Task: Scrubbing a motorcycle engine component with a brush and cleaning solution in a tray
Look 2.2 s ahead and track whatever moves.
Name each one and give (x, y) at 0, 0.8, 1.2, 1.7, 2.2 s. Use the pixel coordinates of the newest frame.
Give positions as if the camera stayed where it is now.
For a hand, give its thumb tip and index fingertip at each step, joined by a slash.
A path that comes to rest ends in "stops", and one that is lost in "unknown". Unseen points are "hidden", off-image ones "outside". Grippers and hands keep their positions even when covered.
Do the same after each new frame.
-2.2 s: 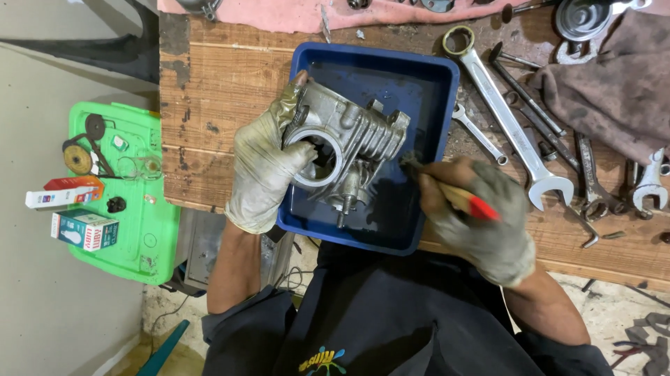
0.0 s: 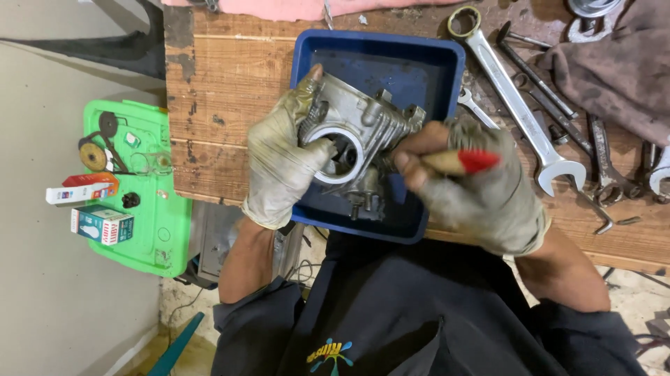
wooden brush with red tip: (442, 162) (480, 166) (421, 209) (442, 178) (445, 184)
left hand: (322, 145)/(317, 72) (314, 145)/(311, 77) (315, 146)/(314, 93) (314, 145)/(324, 111) (319, 147)/(320, 90)
right hand: (400, 167)/(406, 182) (467, 152)/(467, 156) (389, 183)/(390, 183) (405, 180)/(406, 183) (411, 187)/(411, 194)

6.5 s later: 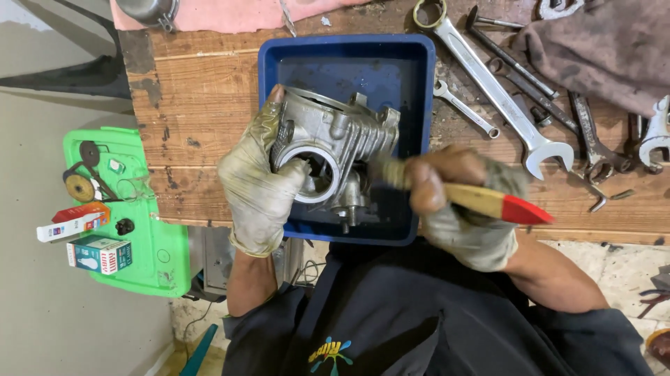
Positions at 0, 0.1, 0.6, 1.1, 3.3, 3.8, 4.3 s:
wooden brush with red tip: (461, 194) (476, 174) (453, 155) (409, 225) (521, 134) (464, 192) (446, 195)
right hand: (450, 152)/(422, 143) (435, 158)/(456, 171) (418, 147)/(422, 164) (376, 189)/(374, 190) (515, 115)/(516, 110) (415, 178)/(432, 196) (407, 186)/(404, 196)

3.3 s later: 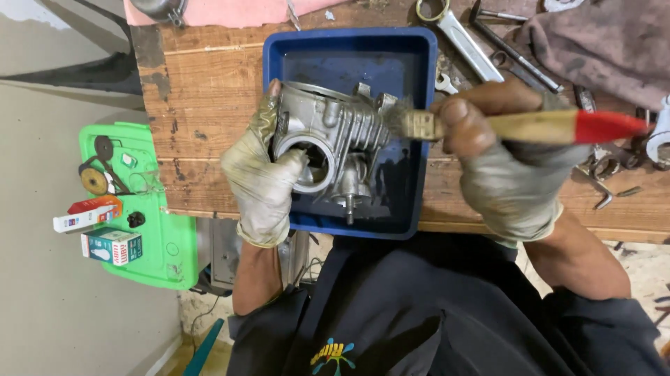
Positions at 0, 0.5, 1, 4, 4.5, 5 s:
silver finned engine cylinder head: (333, 143) (331, 148) (344, 152) stops
wooden brush with red tip: (515, 126) (458, 183) (439, 186) (411, 232) (430, 168) (408, 232)
left hand: (293, 156)/(279, 96) (290, 161)/(272, 97) (305, 158)/(281, 96) (311, 161)/(291, 107) (311, 159)/(286, 101) (308, 164)/(288, 102)
right hand: (509, 108)/(510, 103) (410, 169)/(427, 187) (401, 176)/(400, 187) (483, 208)/(420, 203) (423, 154)/(410, 173) (467, 218)/(416, 199)

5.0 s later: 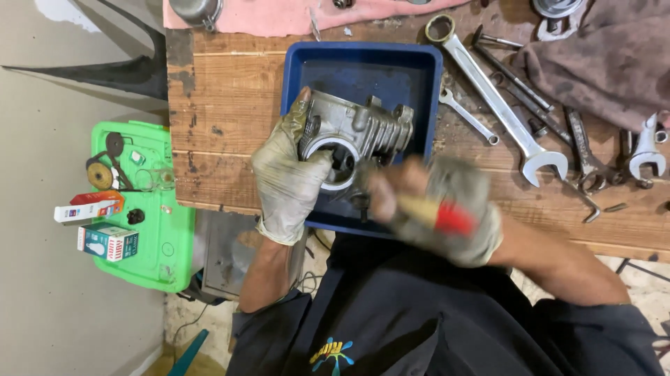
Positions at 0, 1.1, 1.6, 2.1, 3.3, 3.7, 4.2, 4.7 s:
silver finned engine cylinder head: (353, 142) (351, 141) (348, 141) (356, 138) (368, 153) (360, 149) stops
wooden brush with red tip: (416, 205) (395, 226) (390, 230) (397, 230) (528, 97) (530, 77) (489, 88) (500, 120)
left hand: (320, 154)/(308, 95) (323, 146)/(322, 113) (326, 146)/(305, 96) (322, 154)/(322, 109) (335, 162)/(317, 100) (326, 163)/(306, 96) (331, 163)/(322, 99) (332, 160)/(318, 101)
right hand: (469, 195)/(425, 172) (391, 194)/(380, 200) (437, 232)/(411, 210) (458, 201)/(405, 195) (630, 63)/(544, 81) (579, 33)/(529, 54) (556, 59)/(498, 81) (560, 96)/(499, 126)

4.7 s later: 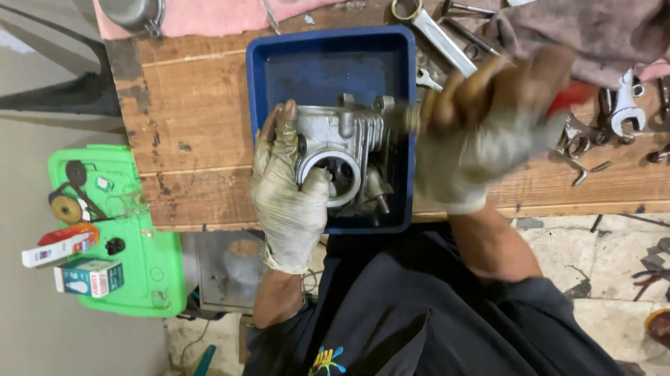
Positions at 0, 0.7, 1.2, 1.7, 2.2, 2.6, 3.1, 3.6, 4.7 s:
silver finned engine cylinder head: (339, 155) (342, 157) (339, 152) (343, 159) (351, 166) (328, 163) (314, 144) stops
wooden brush with red tip: (484, 109) (468, 159) (449, 157) (462, 145) (463, 184) (460, 125) (394, 153) (388, 147) (420, 162)
left hand: (312, 168)/(287, 109) (316, 171)/(287, 115) (317, 163)/(281, 113) (324, 164)/(291, 116) (325, 179)/(302, 122) (299, 180)/(270, 112) (290, 152)/(259, 90) (289, 152)/(281, 110) (286, 149)/(282, 117)
right hand: (544, 77)/(483, 115) (517, 130)/(479, 156) (505, 122)/(464, 159) (514, 130)/(464, 151) (519, 191)/(474, 198) (475, 98)/(447, 87) (384, 166)/(389, 159) (364, 152)/(366, 153) (393, 155)/(398, 166)

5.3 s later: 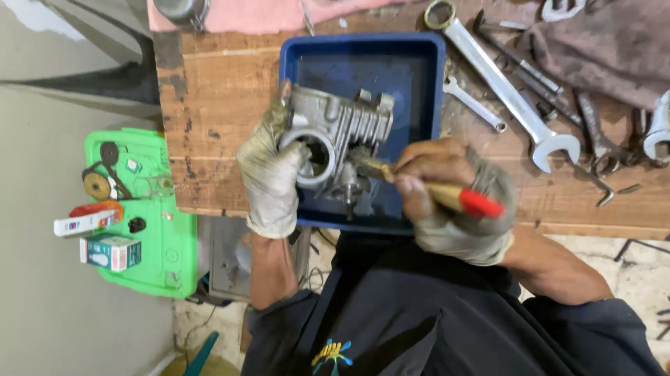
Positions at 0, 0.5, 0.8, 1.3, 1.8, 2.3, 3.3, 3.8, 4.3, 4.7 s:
silver finned engine cylinder head: (335, 143) (337, 144) (341, 149) (331, 143) (335, 130) (346, 120) (347, 126) (337, 121) (344, 124) (334, 124)
wooden brush with red tip: (429, 189) (426, 174) (429, 159) (466, 136) (494, 169) (459, 180) (459, 169) (434, 156) (442, 172) (464, 182)
left hand: (300, 154)/(284, 92) (302, 152)/(283, 93) (305, 156)/(290, 96) (297, 157)/(276, 94) (308, 150)/(270, 95) (328, 144)/(287, 99) (327, 152)/(289, 106) (318, 141)/(272, 104) (316, 148)/(285, 106) (309, 149)/(271, 102)
right hand: (418, 166)/(422, 168) (423, 147)/(427, 154) (402, 146)/(422, 166) (441, 116)/(451, 137) (470, 164)/(468, 163) (416, 160)/(431, 158) (419, 155)/(423, 167) (406, 159)/(409, 156) (441, 171)/(431, 167) (413, 160)/(419, 171)

